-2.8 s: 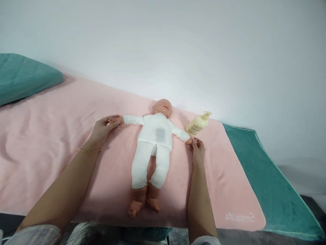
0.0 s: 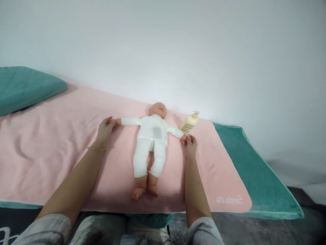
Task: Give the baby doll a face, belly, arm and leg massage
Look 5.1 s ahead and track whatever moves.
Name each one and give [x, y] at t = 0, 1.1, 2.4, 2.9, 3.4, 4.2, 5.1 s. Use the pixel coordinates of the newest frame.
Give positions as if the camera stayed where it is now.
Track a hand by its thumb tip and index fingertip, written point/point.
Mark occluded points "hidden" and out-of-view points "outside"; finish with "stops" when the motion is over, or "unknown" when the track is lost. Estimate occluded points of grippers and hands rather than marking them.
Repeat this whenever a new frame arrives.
left hand: [115, 122]/[113, 116] [135, 192]/[128, 178] [144, 142]/[140, 131] [150, 141]/[146, 129] unknown
right hand: [189, 134]/[189, 135] [190, 136]/[188, 137] [165, 133]/[164, 127] [165, 136]/[162, 131] [189, 135]/[191, 134] [190, 134]/[189, 135] [163, 139]/[159, 132]

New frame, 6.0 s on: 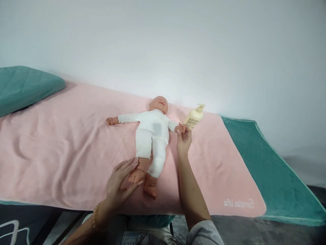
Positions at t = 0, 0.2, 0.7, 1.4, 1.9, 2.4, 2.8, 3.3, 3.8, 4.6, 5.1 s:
left hand: [138, 176]/[136, 161] [129, 185]/[128, 170] [125, 189]/[124, 174] [135, 154]/[130, 138] [142, 139]/[138, 126] [133, 164]/[128, 149] [124, 183]/[124, 168] [125, 187]/[126, 172] [129, 171]/[127, 155] [142, 141]/[139, 129] [130, 172]/[129, 156]
right hand: [179, 130]/[183, 124] [185, 129]/[189, 126] [192, 132]/[192, 131] [169, 135]/[168, 127] [164, 137]/[158, 130] [176, 131]/[180, 125] [189, 130]/[192, 130] [192, 131]/[192, 131] [175, 132]/[178, 126] [163, 136]/[159, 129] [186, 130]/[190, 127]

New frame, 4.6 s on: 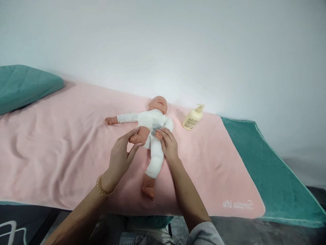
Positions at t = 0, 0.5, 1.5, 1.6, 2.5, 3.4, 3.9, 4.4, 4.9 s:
left hand: [140, 141]/[137, 129] [127, 172]/[127, 156] [125, 188]/[125, 173] [125, 188]/[126, 173] [135, 144]/[126, 127] [121, 181]/[121, 164] [122, 187]/[124, 173] [124, 182]/[126, 166] [139, 149]/[135, 135]
right hand: [162, 137]/[157, 130] [185, 130]/[189, 127] [192, 132]/[191, 133] [192, 132]/[191, 133] [160, 136]/[154, 130] [190, 130]/[192, 128] [193, 133]/[193, 131] [193, 130]/[195, 130] [162, 137]/[159, 130]

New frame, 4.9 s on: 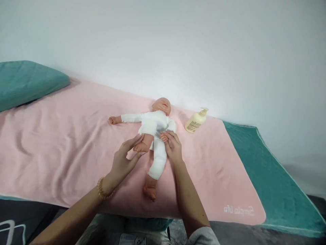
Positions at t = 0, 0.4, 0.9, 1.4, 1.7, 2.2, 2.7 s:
left hand: [143, 150]/[140, 136] [146, 153]/[145, 139] [133, 187]/[137, 172] [131, 189]/[138, 174] [126, 189]/[132, 174] [117, 195]/[129, 183] [127, 174]/[131, 164]
right hand: [166, 139]/[163, 132] [168, 138]/[168, 131] [196, 136]/[197, 133] [197, 133]/[197, 130] [197, 132]/[197, 130] [197, 131]/[198, 130] [165, 134]/[163, 127]

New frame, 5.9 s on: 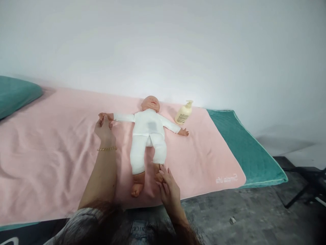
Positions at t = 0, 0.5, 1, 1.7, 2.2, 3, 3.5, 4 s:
left hand: [107, 115]/[106, 115] [145, 127]/[147, 124] [136, 122]/[134, 117] [110, 119]/[109, 119] unknown
right hand: [161, 180]/[160, 170] [164, 154]/[161, 144] [166, 157]/[171, 142] [157, 183]/[156, 172] [156, 181]/[156, 170] [158, 149]/[159, 136] [159, 164]/[159, 151] [156, 180]/[152, 170]

